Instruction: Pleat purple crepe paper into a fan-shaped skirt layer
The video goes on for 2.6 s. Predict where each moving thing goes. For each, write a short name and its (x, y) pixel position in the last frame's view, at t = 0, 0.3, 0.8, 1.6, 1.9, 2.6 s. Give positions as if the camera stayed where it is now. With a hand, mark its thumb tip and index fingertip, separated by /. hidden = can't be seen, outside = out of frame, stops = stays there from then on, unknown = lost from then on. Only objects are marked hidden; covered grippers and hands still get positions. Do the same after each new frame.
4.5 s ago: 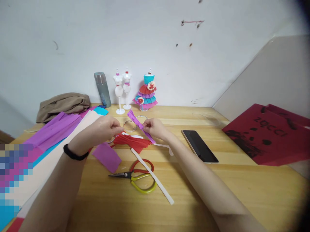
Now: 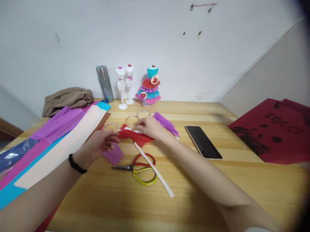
mini mannequin with red paper skirt: (139, 137) (139, 137) (139, 137) (139, 137) (139, 139) (139, 131)
left hand: (115, 131)/(119, 135) (120, 141)/(121, 148) (130, 142)/(129, 146) (136, 133)/(133, 140) (134, 135)/(133, 140) (135, 124)/(133, 133)
right hand: (138, 128)/(138, 128) (144, 146)/(146, 149) (147, 159)/(151, 162) (133, 132)/(133, 133) (133, 133)/(133, 134) (132, 121)/(136, 121)

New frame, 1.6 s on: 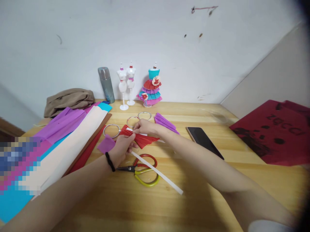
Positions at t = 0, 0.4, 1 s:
mini mannequin with red paper skirt: (140, 139) (141, 140) (141, 132)
left hand: (137, 134)/(135, 141) (135, 136)/(134, 141) (137, 125)/(134, 134)
right hand: (135, 132)/(134, 134) (134, 134)/(135, 134) (134, 122)/(138, 122)

